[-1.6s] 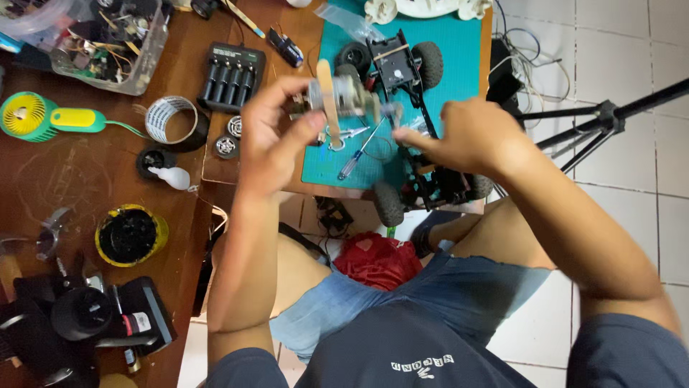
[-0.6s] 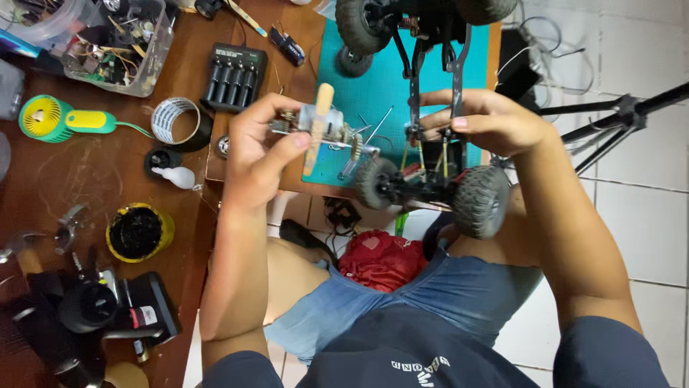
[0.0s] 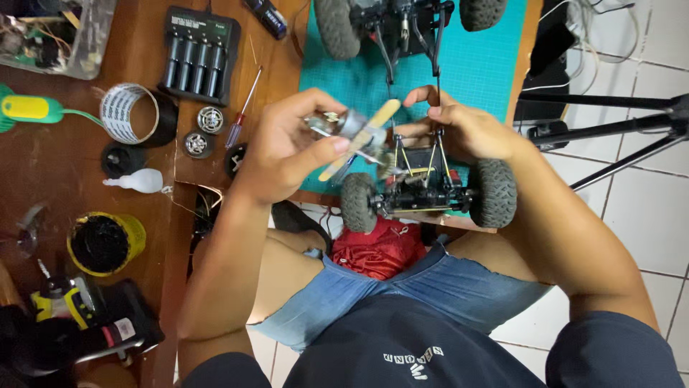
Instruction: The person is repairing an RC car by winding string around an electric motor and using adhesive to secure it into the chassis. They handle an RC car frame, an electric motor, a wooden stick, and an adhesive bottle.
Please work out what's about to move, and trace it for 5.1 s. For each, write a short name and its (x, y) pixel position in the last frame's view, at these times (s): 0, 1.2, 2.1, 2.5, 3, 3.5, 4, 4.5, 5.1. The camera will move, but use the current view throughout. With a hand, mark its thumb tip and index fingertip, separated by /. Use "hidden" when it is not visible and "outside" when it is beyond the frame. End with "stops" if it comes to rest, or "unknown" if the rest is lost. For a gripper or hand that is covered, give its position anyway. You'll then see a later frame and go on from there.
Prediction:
black RC car chassis with wheels: (415, 108) (420, 100) (418, 86) (417, 88) (416, 92) (416, 93) (416, 94) (417, 92) (434, 98)
geared electric motor tied to a wooden stick: (357, 134) (380, 96) (395, 91) (397, 86) (400, 88) (402, 88) (403, 88) (412, 77) (444, 90)
left hand: (342, 144)/(346, 122) (371, 101)/(368, 95) (387, 100)/(370, 87) (389, 90)/(377, 92) (392, 95)/(383, 90) (396, 95)/(385, 93) (395, 94)/(383, 94) (407, 85)/(391, 77) (447, 84)/(424, 82)
right hand: (431, 110)/(406, 105) (439, 174)/(429, 146) (448, 147)/(447, 130) (449, 143)/(451, 134) (446, 148)/(449, 136) (441, 147)/(450, 136) (439, 149)/(452, 137) (440, 150)/(455, 138) (490, 101)/(484, 98)

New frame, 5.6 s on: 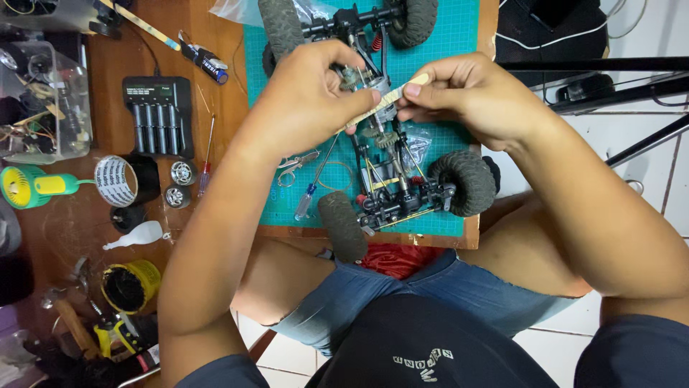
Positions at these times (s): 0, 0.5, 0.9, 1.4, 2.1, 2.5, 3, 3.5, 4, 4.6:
black RC car chassis with wheels: (377, 121) (377, 121) (377, 121) (377, 121) (377, 121) (377, 121) (375, 119) (367, 116) stops
left hand: (376, 98)/(363, 72) (349, 115)/(338, 77) (342, 119)/(333, 104) (336, 113)/(328, 109) (341, 110)/(332, 99) (355, 111)/(348, 107) (355, 123)/(356, 121) (347, 124)/(347, 104) (345, 125)/(341, 97) (339, 116)/(337, 89)
right hand: (413, 89)/(409, 97) (415, 89)/(405, 99) (408, 97)/(400, 112) (412, 100)/(407, 113) (409, 98)/(397, 103) (407, 97)/(398, 101) (402, 113)/(396, 103) (399, 110)/(394, 90) (400, 110)/(399, 86) (399, 109)/(391, 82)

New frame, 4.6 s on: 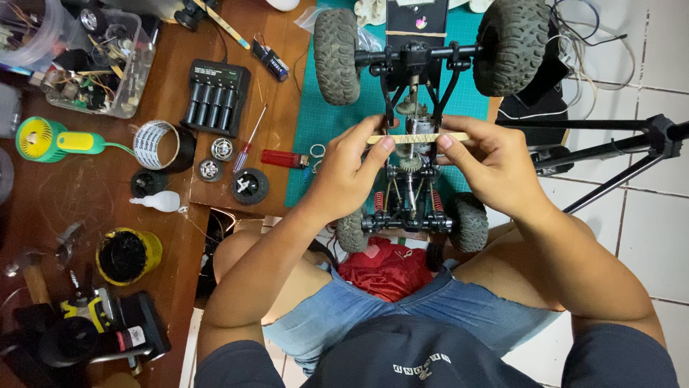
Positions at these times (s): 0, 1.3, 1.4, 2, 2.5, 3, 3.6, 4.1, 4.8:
black RC car chassis with wheels: (412, 142) (406, 142) (407, 143) (405, 144) (403, 140) (399, 140) (397, 141) stops
geared electric motor tied to a wooden stick: (417, 139) (413, 136) (413, 135) (412, 135) (410, 131) (406, 130) (405, 129) (403, 127) (402, 122)
left hand: (392, 139)/(391, 118) (387, 137)/(382, 116) (386, 138)/(382, 115) (385, 139)/(384, 113) (380, 131)/(380, 115) (377, 131)/(383, 115) (376, 129)/(379, 111) (377, 131)/(378, 112) (375, 127)/(372, 102)
right hand: (442, 143)/(436, 120) (441, 134)/(431, 125) (441, 134)/(431, 125) (441, 133)/(431, 124) (438, 128)/(430, 120) (433, 126)/(426, 118) (431, 128)/(426, 112) (430, 125)/(425, 109) (430, 120)/(428, 106)

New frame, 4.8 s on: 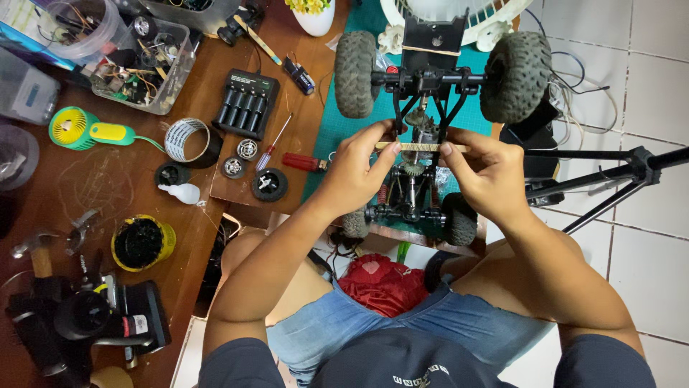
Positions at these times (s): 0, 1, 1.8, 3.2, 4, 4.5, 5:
black RC car chassis with wheels: (416, 149) (414, 198) (415, 213) (436, 233) (422, 218) (425, 229) (434, 232)
geared electric motor tied to a wooden stick: (420, 145) (418, 192) (419, 217) (439, 243) (427, 224) (428, 239) (434, 246)
left hand: (397, 146)/(395, 126) (387, 200)/(391, 189) (389, 224)/(392, 214) (384, 214)/(396, 208) (399, 230)/(402, 220) (398, 240)/(403, 232) (402, 244)/(410, 236)
right hand: (445, 147)/(443, 136) (451, 198)/(438, 187) (439, 221)/(447, 216) (439, 247)/(427, 246) (433, 226)/(420, 228) (435, 245)/(427, 246) (464, 238)/(443, 246)

